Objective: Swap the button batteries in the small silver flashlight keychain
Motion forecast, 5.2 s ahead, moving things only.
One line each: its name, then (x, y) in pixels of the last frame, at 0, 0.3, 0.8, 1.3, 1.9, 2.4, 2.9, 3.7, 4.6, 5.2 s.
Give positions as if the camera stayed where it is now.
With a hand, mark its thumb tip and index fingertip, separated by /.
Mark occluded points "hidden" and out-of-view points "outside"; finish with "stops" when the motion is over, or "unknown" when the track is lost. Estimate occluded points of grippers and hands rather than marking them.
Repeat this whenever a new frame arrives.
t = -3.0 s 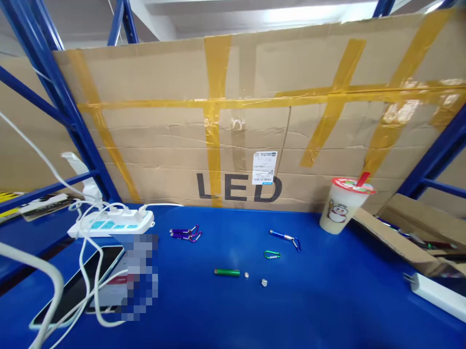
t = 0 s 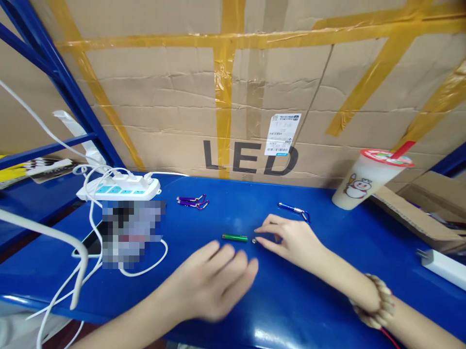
green flashlight body: (234, 238) (242, 240) (241, 235) (248, 251) (248, 257) (244, 249) (240, 242) (244, 241) (243, 248) (244, 239)
silver flashlight body: hidden hidden hidden hidden hidden hidden hidden (268, 239) (277, 240) (279, 230)
left hand: (237, 265)/(242, 256) (245, 240)/(247, 236) (241, 232)/(246, 232) (250, 247)/(254, 244) (253, 250)/(258, 247) unknown
right hand: (259, 237)/(255, 233) (259, 243)/(254, 237) (261, 247)/(257, 247) (264, 245)/(259, 245) (267, 255)/(257, 246) (398, 173)/(400, 164) (452, 185)/(451, 203) (269, 240)/(266, 238) (269, 240)/(267, 236) (273, 228)/(271, 235)

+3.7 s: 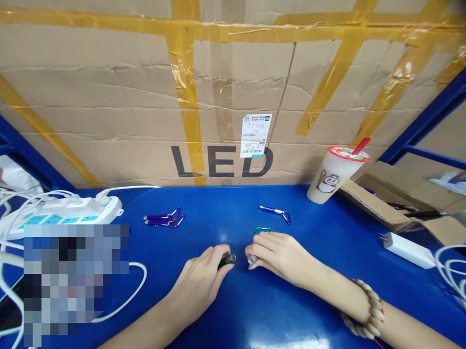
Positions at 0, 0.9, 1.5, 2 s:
silver flashlight body: (252, 259) (261, 256) (262, 244) (246, 248)
left hand: (229, 260)/(231, 257) (228, 266)/(227, 263) (228, 256)/(228, 252) (224, 251)/(222, 255)
right hand: (252, 263)/(250, 256) (252, 258)/(250, 252) (256, 244)/(255, 251) (251, 253)/(245, 247)

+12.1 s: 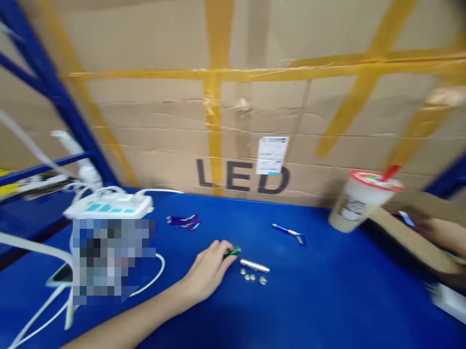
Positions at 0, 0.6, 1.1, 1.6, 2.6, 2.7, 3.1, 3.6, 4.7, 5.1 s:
green flashlight body: (233, 253) (229, 261) (230, 267) (225, 264) (234, 280) (236, 279) (366, 242) hidden hidden hidden
silver flashlight body: (255, 266) (255, 266) (255, 266) (255, 266) (255, 266) (255, 266) (255, 266) (255, 266) (238, 276) (230, 269)
silver carabiner clip: hidden hidden hidden (257, 258) (244, 294) stops
left hand: (232, 254)/(234, 256) (231, 268)/(228, 258) (232, 274)/(229, 259) (225, 267)/(226, 267) (236, 281)/(241, 284) (237, 282)/(243, 285) (236, 276)/(243, 264) (236, 283)/(245, 272) (233, 274)/(238, 277) (228, 268)/(233, 268)

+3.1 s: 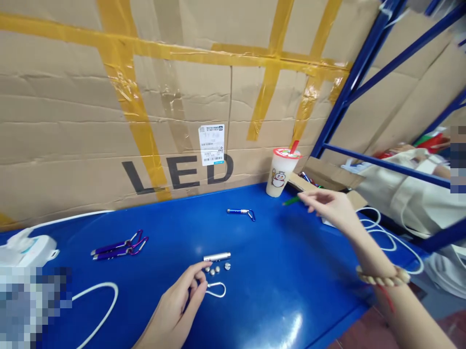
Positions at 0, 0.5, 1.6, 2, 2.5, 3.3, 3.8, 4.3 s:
silver flashlight body: (217, 257) (217, 257) (205, 278) (195, 275) (194, 278) (185, 266) (169, 253) (167, 251)
silver button battery: (208, 269) hidden hidden (208, 274) (209, 272) (198, 249) stops
left hand: (202, 281)/(207, 264) (204, 288)/(211, 271) (198, 280)/(205, 279) (192, 277)/(198, 273) (196, 276)/(206, 276) (189, 265)/(198, 265) (173, 252)/(169, 251) (169, 253)/(170, 249)

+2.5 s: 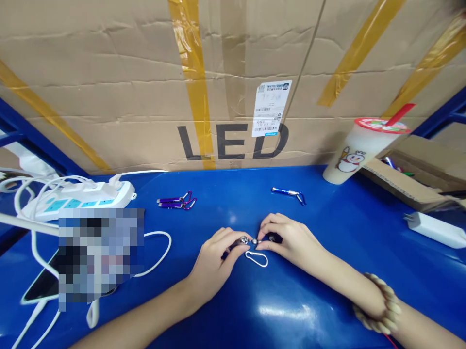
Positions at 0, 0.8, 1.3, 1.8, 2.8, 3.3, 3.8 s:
silver flashlight body: (239, 242) (230, 230) (217, 215) (214, 213) (221, 230) (219, 234) (222, 231)
silver button battery: (255, 241) (247, 218) (247, 218) (247, 218) (247, 218) (247, 218) (238, 253)
left hand: (245, 242)/(253, 245) (239, 230)/(244, 233) (223, 215)/(219, 213) (218, 215)/(218, 212) (216, 236)/(218, 232) (233, 234)/(232, 224) (228, 226)/(236, 233)
right hand: (256, 247)/(258, 242) (257, 247)/(258, 230) (253, 242)/(247, 220) (254, 243)/(248, 222) (255, 241)/(247, 223) (255, 241)/(248, 222) (244, 268)/(235, 262)

